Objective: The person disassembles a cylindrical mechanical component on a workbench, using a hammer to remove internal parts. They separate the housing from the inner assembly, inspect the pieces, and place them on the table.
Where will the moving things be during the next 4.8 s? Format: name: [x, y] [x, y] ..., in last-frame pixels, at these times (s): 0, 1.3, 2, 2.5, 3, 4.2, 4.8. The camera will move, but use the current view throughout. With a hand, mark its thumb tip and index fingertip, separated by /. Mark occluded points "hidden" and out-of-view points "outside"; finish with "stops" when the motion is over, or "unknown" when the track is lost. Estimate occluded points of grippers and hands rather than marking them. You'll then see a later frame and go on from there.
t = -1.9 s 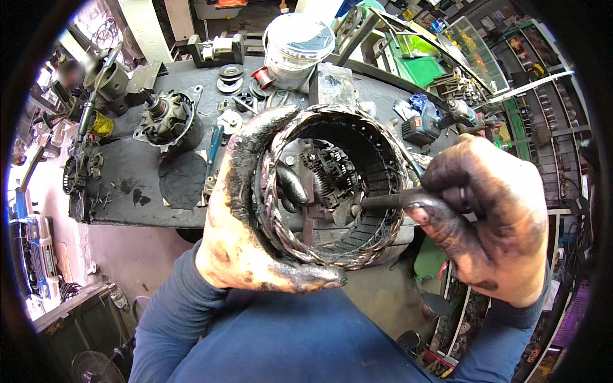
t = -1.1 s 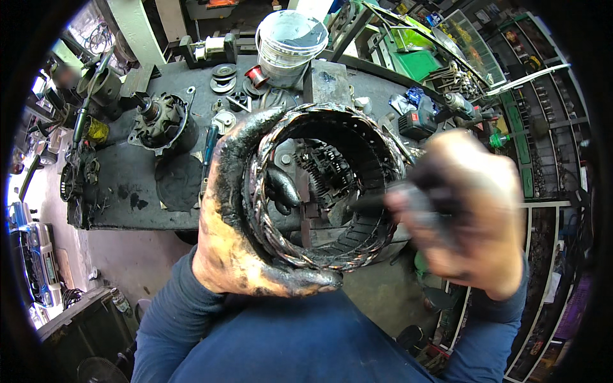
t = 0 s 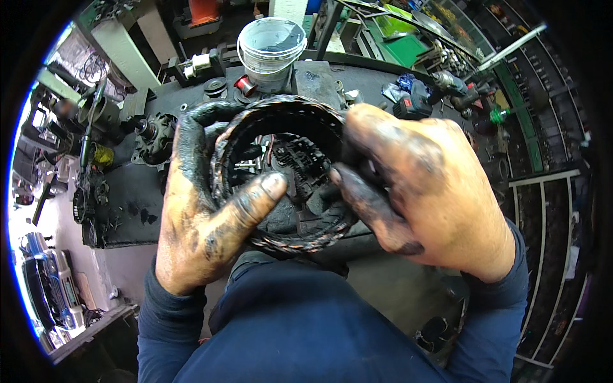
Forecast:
alternator stator with copper windings: [285, 175] [276, 168] [286, 175] [290, 175] [295, 175] [321, 178] [360, 158]
long dark metal rod tool: hidden [472, 118] [420, 172] [418, 165] [383, 121] hidden hidden
left hand: [278, 187]/[240, 105] [222, 181]/[248, 132] [243, 187]/[264, 143] [246, 192]/[265, 147] [257, 189]/[269, 151] [286, 191]/[282, 147] [203, 249]/[189, 235]
right hand: [351, 176]/[362, 157] [517, 154]/[533, 116] [441, 189]/[438, 183] [436, 178]/[432, 174] [391, 123]/[391, 119] [334, 240]/[358, 185] [361, 223]/[408, 168]

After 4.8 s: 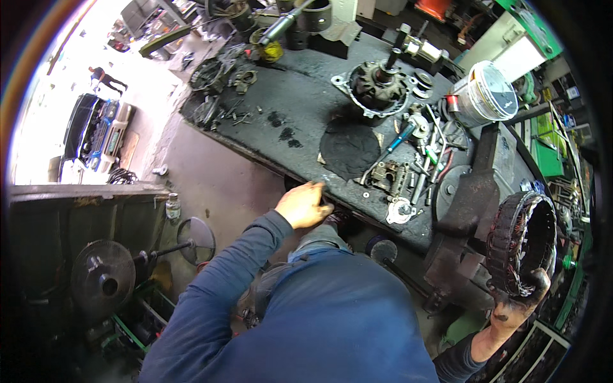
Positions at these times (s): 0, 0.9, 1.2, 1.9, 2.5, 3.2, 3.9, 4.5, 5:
alternator stator with copper windings: [522, 244] [519, 229] [511, 231] [518, 252] [517, 238] [514, 235] [514, 234] [516, 230] [503, 209]
left hand: [329, 207]/[320, 183] [293, 253]/[291, 246] [296, 261]/[293, 251] [405, 223]/[409, 206] [400, 185]/[401, 167] [372, 189]/[386, 157] [405, 221]/[405, 192] [508, 203]/[508, 207] [500, 182]/[507, 179]
right hand: [497, 285]/[536, 270] [501, 260]/[541, 249] [490, 255]/[536, 238] [492, 271]/[538, 261] [486, 270]/[534, 256] [481, 277]/[531, 257] [483, 275]/[525, 264] [480, 275]/[526, 248] [486, 297]/[518, 287]

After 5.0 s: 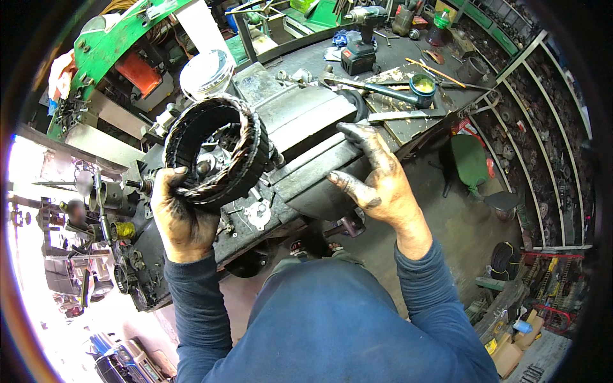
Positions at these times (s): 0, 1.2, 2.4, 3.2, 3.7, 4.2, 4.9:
alternator stator with copper windings: [218, 151] [140, 251] [177, 259] [172, 273] [166, 253] [162, 255] [181, 254]
left hand: [172, 170]/[186, 150] [179, 256]/[156, 250] [169, 266]/[155, 287] [168, 288]/[166, 294] [159, 268]/[145, 253] [156, 274]/[142, 261] [162, 270]/[146, 266]
right hand: [334, 179]/[345, 127] [355, 158]/[360, 131] [437, 260]/[438, 256] [418, 252]/[420, 250] [413, 249]/[414, 247] [405, 250]/[406, 249] [404, 253]/[408, 251]

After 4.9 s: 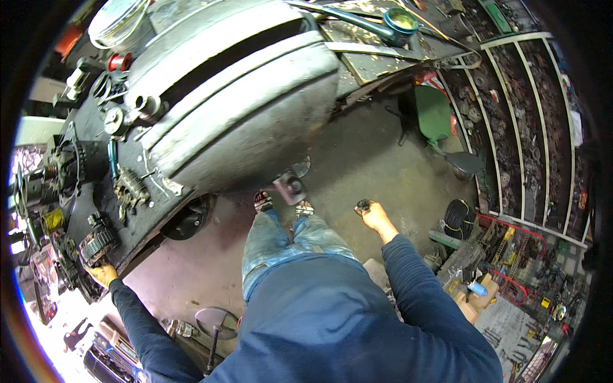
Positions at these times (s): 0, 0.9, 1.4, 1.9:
alternator stator with copper windings: [98, 243] [112, 227] stops
claw hammer with blue grip: [347, 17] [347, 17] [309, 2] [481, 113]
left hand: [97, 253]/[81, 254] [173, 261]/[170, 267] [305, 287]/[305, 288] [288, 256]/[286, 256]
right hand: [355, 208]/[360, 206] [394, 90]/[397, 78] [304, 28]/[302, 27] [454, 135]/[447, 118]

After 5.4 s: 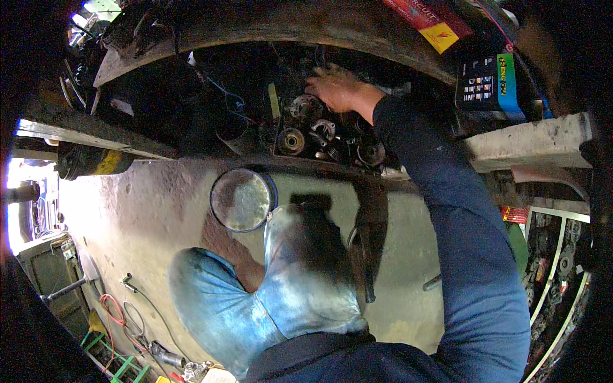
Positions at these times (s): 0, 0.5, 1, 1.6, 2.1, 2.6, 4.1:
claw hammer with blue grip: [365, 260] [365, 260] [365, 260] [367, 254] [368, 249] [374, 243] hidden
short metal punch: hidden [343, 89] [323, 161] [314, 214] [263, 238] [249, 251] hidden
right hand: [324, 98]/[306, 87] [359, 99]/[353, 90] [345, 187]/[353, 158] [322, 220]/[328, 187] [359, 251]/[367, 245] [366, 247]/[373, 246] unknown

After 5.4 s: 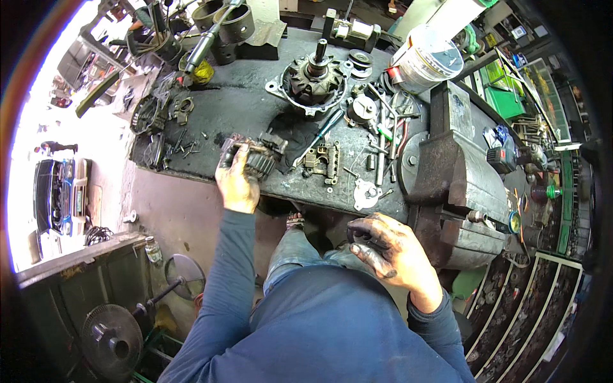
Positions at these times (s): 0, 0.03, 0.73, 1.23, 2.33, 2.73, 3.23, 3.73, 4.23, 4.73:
alternator stator with copper windings: [254, 158] [252, 159] [543, 318] [557, 277] [464, 197] [463, 190] [462, 182] [459, 181] [461, 179] [475, 187]
left hand: [245, 146]/[241, 138] [243, 146]/[240, 138] [458, 324]/[470, 285] unknown
right hand: [354, 251]/[354, 226] [353, 249]/[354, 224] [499, 240]/[536, 173] [537, 290]/[572, 254] [478, 244]/[489, 230] [469, 225]/[478, 211] [469, 225]/[476, 211] [467, 224]/[475, 210] [473, 209]/[467, 202] [468, 209]/[467, 197]

